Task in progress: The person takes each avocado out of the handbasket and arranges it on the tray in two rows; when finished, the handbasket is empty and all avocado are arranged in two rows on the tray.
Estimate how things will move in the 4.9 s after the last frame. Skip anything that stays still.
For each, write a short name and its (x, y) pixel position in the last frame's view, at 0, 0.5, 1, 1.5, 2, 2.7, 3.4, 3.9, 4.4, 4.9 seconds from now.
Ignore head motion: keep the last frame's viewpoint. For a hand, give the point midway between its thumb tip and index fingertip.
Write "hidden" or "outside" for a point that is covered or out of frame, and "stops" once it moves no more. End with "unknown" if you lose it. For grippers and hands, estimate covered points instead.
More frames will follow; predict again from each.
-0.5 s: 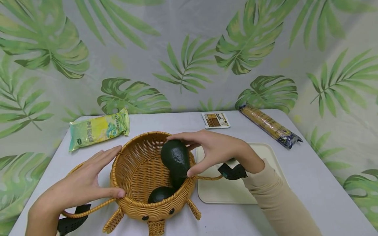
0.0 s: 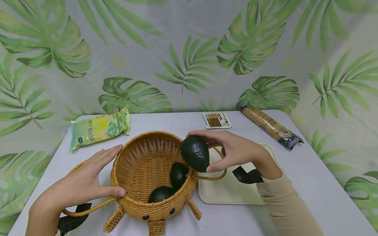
dark green avocado: (195, 153) (213, 148) (228, 143) (243, 142) (249, 144) (249, 149) stops
right hand: (200, 150) (218, 145) (233, 141) (245, 140) (251, 143) (251, 148) (251, 148) (253, 147) (253, 139) (247, 128)

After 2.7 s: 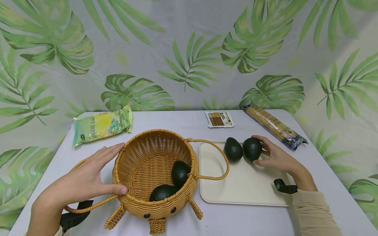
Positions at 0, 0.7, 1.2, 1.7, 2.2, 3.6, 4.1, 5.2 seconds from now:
right hand: (254, 148) (254, 148) (256, 147) (257, 139) (251, 128) (187, 136) (167, 151) (153, 175)

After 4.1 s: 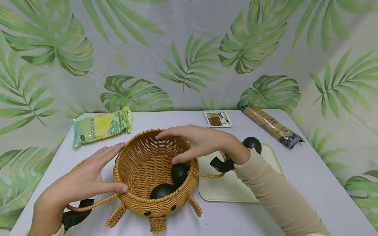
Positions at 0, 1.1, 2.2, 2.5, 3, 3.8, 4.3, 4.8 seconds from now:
dark green avocado: (163, 192) (163, 192) (162, 191) (164, 191) (165, 189) (162, 188) (156, 186) (154, 181)
right hand: (167, 150) (153, 174) (163, 192) (166, 191) (167, 192) (163, 191) (159, 185) (157, 179)

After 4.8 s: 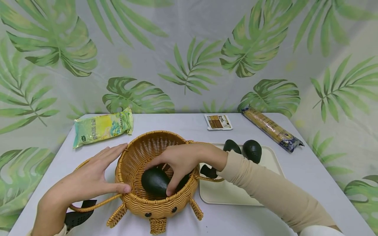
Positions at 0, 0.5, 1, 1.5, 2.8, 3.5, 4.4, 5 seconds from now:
dark green avocado: (155, 182) (158, 172) (166, 165) (179, 162) (219, 163) (237, 168) (238, 179) (237, 179)
right hand: (158, 180) (160, 171) (169, 165) (184, 159) (225, 163) (242, 167) (242, 177) (241, 179)

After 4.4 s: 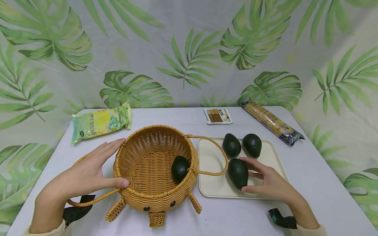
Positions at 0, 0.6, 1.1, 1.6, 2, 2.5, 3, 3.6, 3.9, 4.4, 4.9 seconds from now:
dark green avocado: (237, 174) (237, 174) (223, 172) (225, 171) (232, 172) (238, 172) (238, 173) (236, 181) stops
right hand: (242, 172) (241, 173) (240, 173) (229, 171) (234, 172) (239, 171) (242, 171) (239, 147) (221, 137) (184, 135) (161, 145)

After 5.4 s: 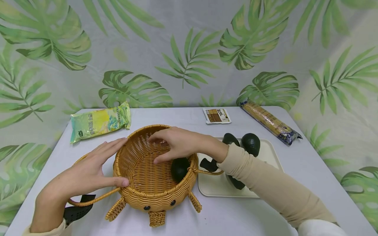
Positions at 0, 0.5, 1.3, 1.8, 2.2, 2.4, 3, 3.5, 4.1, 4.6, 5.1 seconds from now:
dark green avocado: (180, 169) (180, 169) (180, 169) (180, 172) (176, 173) (176, 173) (175, 174) (172, 174) (168, 173) (164, 172) (166, 169)
right hand: (154, 151) (161, 160) (167, 167) (177, 169) (179, 174) (180, 175) (180, 176) (173, 176) (169, 174) (163, 171) (164, 168)

